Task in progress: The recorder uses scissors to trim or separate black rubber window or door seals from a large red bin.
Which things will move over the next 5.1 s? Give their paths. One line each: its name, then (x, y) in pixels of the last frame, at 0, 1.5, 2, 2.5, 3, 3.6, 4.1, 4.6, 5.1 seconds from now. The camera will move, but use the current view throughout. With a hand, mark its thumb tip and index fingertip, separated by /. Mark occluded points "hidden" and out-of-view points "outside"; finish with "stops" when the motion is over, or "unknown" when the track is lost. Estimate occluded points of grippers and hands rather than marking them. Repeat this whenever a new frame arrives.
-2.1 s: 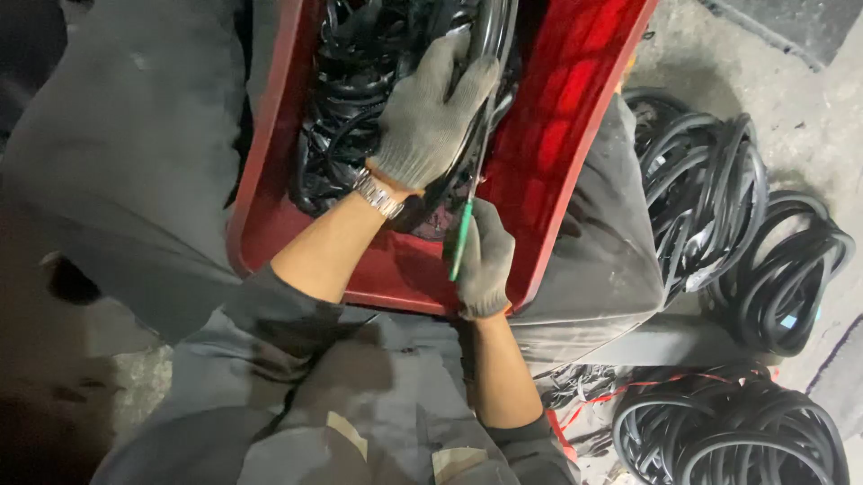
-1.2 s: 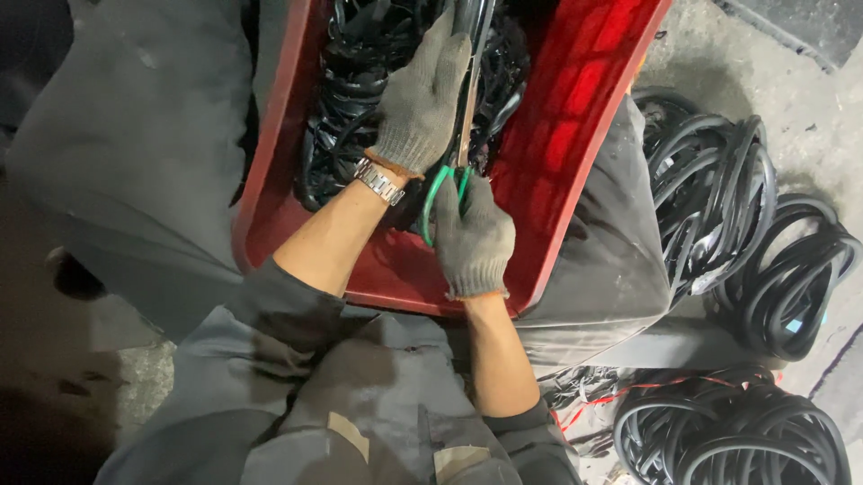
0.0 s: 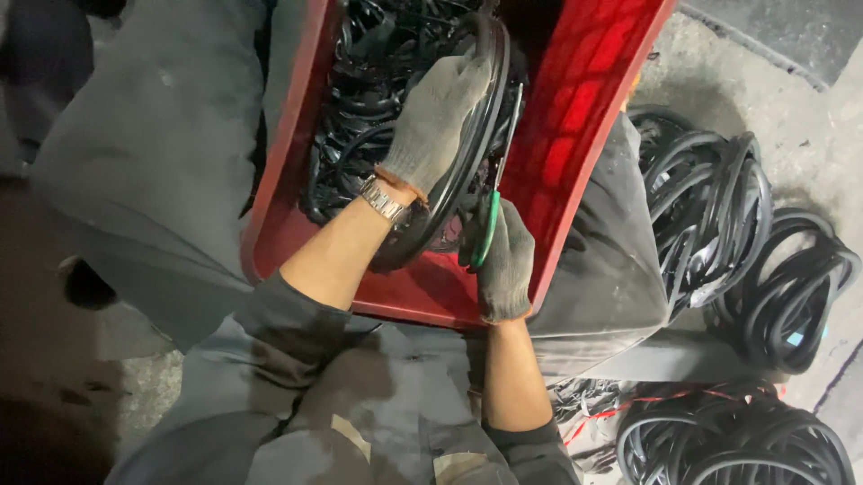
green-handled scissors: (498, 181) (495, 141) (478, 167) (460, 204) (473, 150) (508, 150) (494, 230) (478, 211) (464, 176)
black rubber ring seal: (472, 135) (489, 91) (462, 124) (459, 127) (472, 108) (477, 151) (494, 143) (483, 106) (473, 85)
left hand: (484, 65)/(479, 90) (482, 92)/(473, 49) (476, 71)/(473, 42) (471, 73)/(463, 45) (471, 82)/(466, 42) (479, 74)/(472, 95) (511, 97)/(515, 93) (483, 78)/(477, 71) (467, 81)/(457, 44)
right hand: (494, 206)/(471, 210) (482, 169)/(487, 185) (478, 193)/(463, 203) (451, 226)/(450, 229) (454, 192)/(459, 180) (509, 175)/(489, 193) (491, 257)/(470, 258) (471, 232)/(464, 226) (450, 197)/(456, 206)

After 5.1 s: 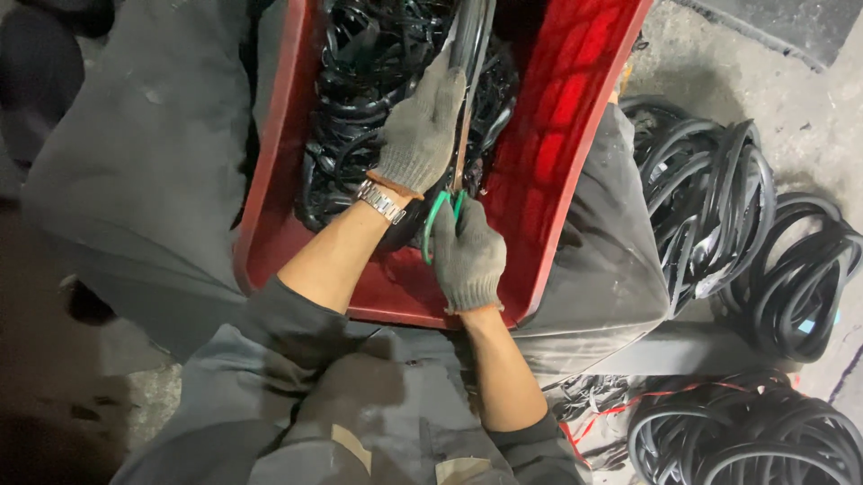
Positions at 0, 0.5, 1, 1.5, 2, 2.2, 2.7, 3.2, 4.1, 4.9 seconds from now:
green-handled scissors: (457, 181) (474, 133) (506, 116) (502, 205) (463, 198) (453, 193) (472, 142) (518, 118) (558, 155) (545, 135)
black rubber ring seal: (462, 88) (465, 82) (473, 135) (490, 154) (474, 97) (466, 89) (470, 72) (463, 147) (476, 305) (414, 173)
left hand: (455, 84)/(446, 47) (459, 77)/(454, 48) (471, 92)/(484, 92) (502, 103)/(501, 110) (467, 82)/(460, 48) (457, 76)/(450, 24) (462, 79)/(455, 34) (465, 99)/(485, 125) (351, 356)/(447, 280) unknown
right hand: (443, 202)/(450, 211) (461, 158)/(467, 177) (507, 141)/(492, 167) (507, 224)/(475, 239) (454, 223)/(453, 217) (438, 218)/(450, 211) (455, 169)/(464, 171) (501, 140)/(487, 154) (503, 177)/(520, 157) (494, 155)/(504, 157)

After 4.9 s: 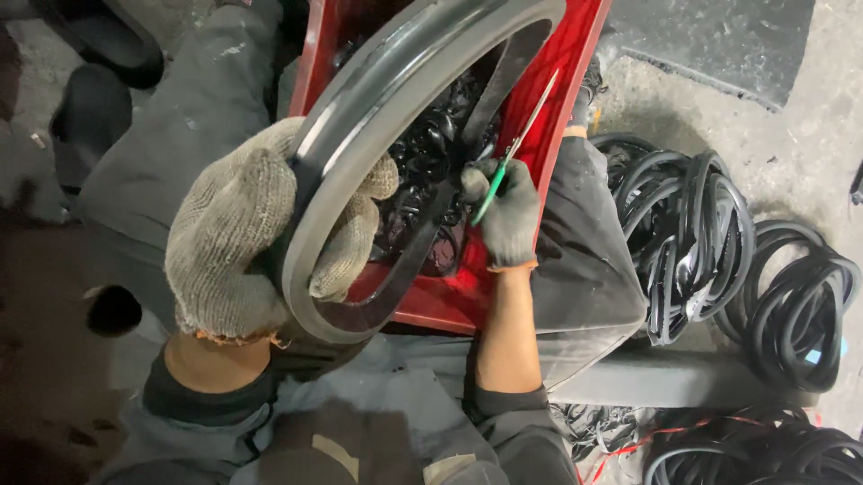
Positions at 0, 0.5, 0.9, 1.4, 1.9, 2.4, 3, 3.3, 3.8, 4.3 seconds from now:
green-handled scissors: (512, 151) (485, 157) (610, 186) (599, 188) (676, 262) (618, 222) (523, 224) (494, 226) (472, 235) (464, 229)
black rubber ring seal: (398, 148) (392, 159) (443, 122) (589, 95) (454, 188) (355, 171) (426, 170) (446, 148) (460, 144) (456, 141)
left hand: (263, 156)/(375, 132) (252, 222)/(344, 185) (286, 113)/(246, 66) (423, 140)/(417, 140) (215, 80)/(273, 149) (232, 191)/(319, 247) (399, 118)/(455, 153) (432, 102)/(465, 129) (450, 111)/(479, 133) (446, 106)/(478, 131)
right hand: (473, 169)/(484, 173) (457, 171)/(448, 176) (553, 177)/(569, 175) (576, 175)/(538, 150) (644, 262)/(605, 273) (577, 217)/(562, 213) (513, 249)/(532, 228) (488, 253)/(496, 244) (465, 256)/(479, 245) (450, 248)/(472, 241)

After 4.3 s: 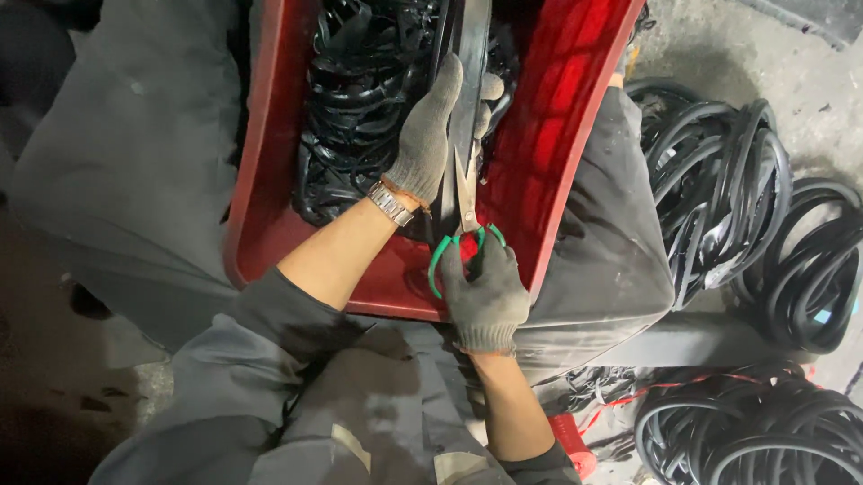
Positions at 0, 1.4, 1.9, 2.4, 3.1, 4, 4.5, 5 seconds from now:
green-handled scissors: (468, 218) (475, 193) (465, 216) (472, 190) (455, 211) (464, 199) (464, 223) (466, 189)
black rubber ring seal: (462, 108) (462, 111) (459, 112) (470, 99) (455, 107) (449, 112) (471, 108) (479, 98)
left hand: (452, 62)/(493, 92) (455, 78)/(488, 102) (447, 71)/(487, 104) (453, 91)/(489, 125) (436, 73)/(478, 110) (428, 54)/(476, 78) (455, 50)/(502, 81) (458, 78)/(490, 110)
right hand: (450, 242)/(477, 232) (460, 222)/(485, 212) (447, 241)/(477, 230) (451, 216)/(477, 210) (434, 238)/(463, 231) (452, 225)/(470, 231) (439, 252)/(466, 239) (445, 214)/(468, 212)

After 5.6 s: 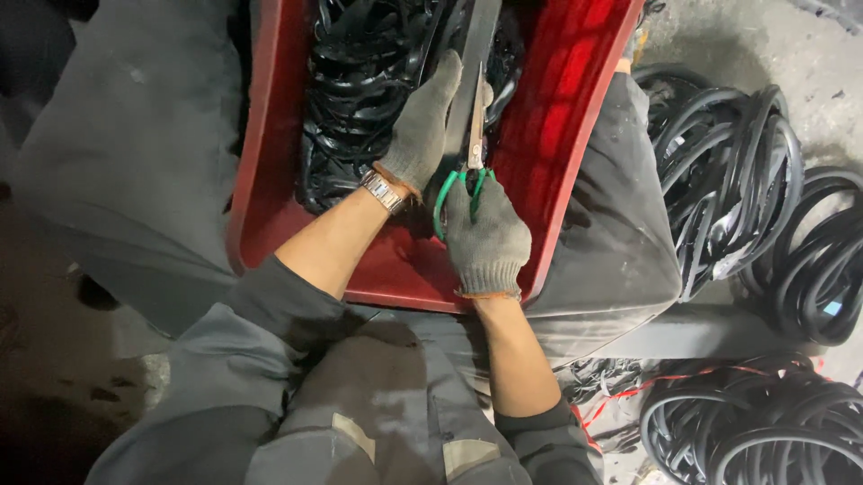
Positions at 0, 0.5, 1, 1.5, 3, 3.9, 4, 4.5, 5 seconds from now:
green-handled scissors: (475, 155) (451, 189) (467, 158) (479, 174) (468, 157) (460, 180) (467, 166) (465, 198) (472, 179)
black rubber ring seal: (465, 88) (457, 84) (465, 78) (458, 112) (479, 63) (473, 77) (477, 66) (461, 93) (481, 82)
left hand: (453, 53)/(485, 85) (440, 37)/(473, 58) (452, 49)/(482, 77) (451, 39)/(488, 61) (461, 43)/(492, 58) (461, 54)/(474, 37) (460, 47)/(489, 55) (448, 42)/(477, 54) (455, 77)/(466, 70)
right hand: (458, 182)/(472, 189) (430, 214)/(455, 214) (445, 187)/(466, 192) (473, 197)/(474, 210) (444, 186)/(468, 194) (437, 204)/(459, 205) (445, 191)/(464, 196) (456, 224)/(459, 234) (449, 206)/(469, 210)

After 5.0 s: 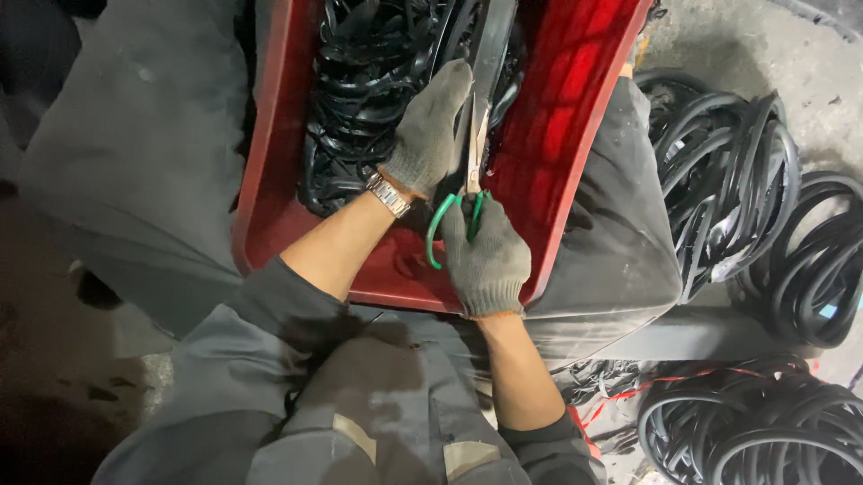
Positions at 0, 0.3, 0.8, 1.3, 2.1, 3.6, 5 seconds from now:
green-handled scissors: (473, 179) (485, 153) (493, 150) (463, 208) (475, 184) (474, 177) (466, 225)
black rubber ring seal: (483, 84) (487, 80) (478, 95) (464, 92) (489, 82) (481, 80) (479, 112)
left hand: (458, 79)/(468, 71) (466, 85)/(464, 67) (461, 73)/(480, 70) (448, 27)/(499, 33) (470, 91)/(473, 62) (464, 69)/(488, 66) (468, 61)/(514, 75)
right hand: (450, 206)/(470, 210) (460, 194)/(474, 190) (472, 185)/(480, 184) (444, 241)/(469, 224) (449, 210)/(473, 211) (449, 209)/(462, 205) (439, 256)/(467, 244)

